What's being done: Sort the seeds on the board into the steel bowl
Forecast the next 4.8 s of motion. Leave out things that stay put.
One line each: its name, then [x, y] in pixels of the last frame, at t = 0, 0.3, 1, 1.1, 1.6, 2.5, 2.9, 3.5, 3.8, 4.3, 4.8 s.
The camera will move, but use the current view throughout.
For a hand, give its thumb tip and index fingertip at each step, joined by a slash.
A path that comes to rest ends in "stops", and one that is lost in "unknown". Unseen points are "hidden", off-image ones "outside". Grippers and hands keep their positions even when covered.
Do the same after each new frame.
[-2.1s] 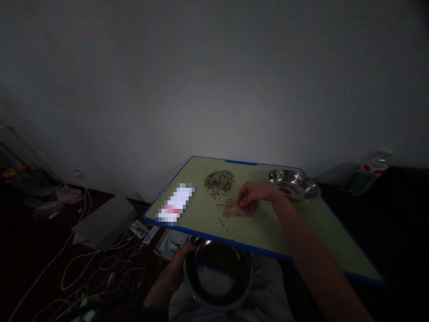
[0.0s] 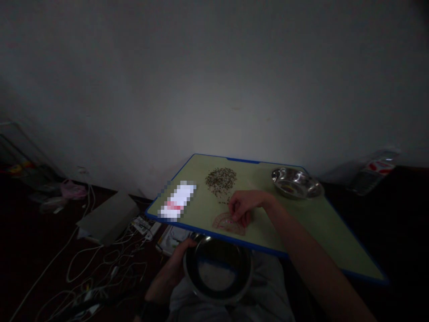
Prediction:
clear pink plastic protractor: [229, 224] [225, 196] [224, 191] [222, 187] [222, 183] [228, 183] [227, 183] [225, 183] stops
right hand: [236, 224]/[234, 220] [233, 198]/[232, 197] [229, 190]/[225, 187] [229, 187]/[224, 183] [228, 181]/[224, 178] [233, 181]/[229, 179] [232, 181]/[229, 179] [229, 182]/[226, 180] [228, 183]/[225, 182] stops

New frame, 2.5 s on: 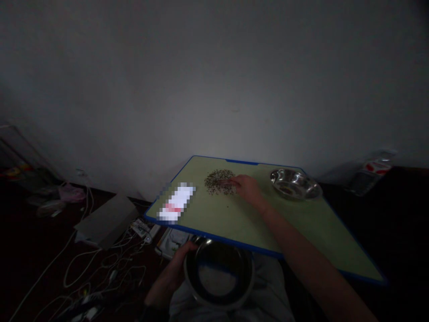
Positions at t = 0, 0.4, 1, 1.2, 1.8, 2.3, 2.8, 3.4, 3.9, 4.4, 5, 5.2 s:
clear pink plastic protractor: [227, 184] [226, 184] [225, 185] [224, 187] [223, 188] [224, 188] [223, 189] [223, 190] stops
right hand: [232, 182]/[229, 181] [231, 182]/[228, 181] [229, 184]/[226, 182] [227, 185]/[224, 183] [227, 187]/[224, 185] [228, 187]/[225, 185] [228, 187]/[224, 185] [227, 189]/[224, 186] [228, 189]/[223, 187] stops

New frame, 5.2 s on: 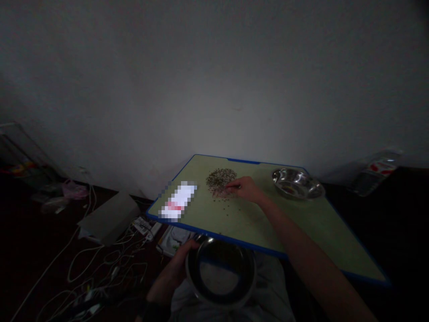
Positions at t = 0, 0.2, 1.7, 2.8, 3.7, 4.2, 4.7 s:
clear pink plastic protractor: [223, 191] [223, 192] [223, 198] [223, 202] [224, 204] [225, 207] [229, 206]
right hand: [229, 191]/[225, 188] [228, 192]/[225, 189] [228, 196]/[222, 194] [229, 198]/[223, 196] [228, 199]/[223, 198] [229, 201]/[224, 199] [232, 200]/[227, 199]

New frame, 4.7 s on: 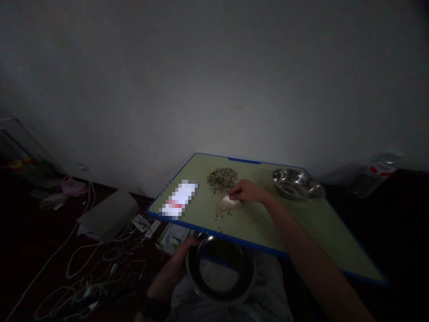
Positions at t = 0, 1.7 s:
clear pink plastic protractor: [229, 205] [228, 216]
round steel bowl: [221, 267] [213, 262]
right hand: [233, 199]/[227, 198] [234, 212]/[231, 212]

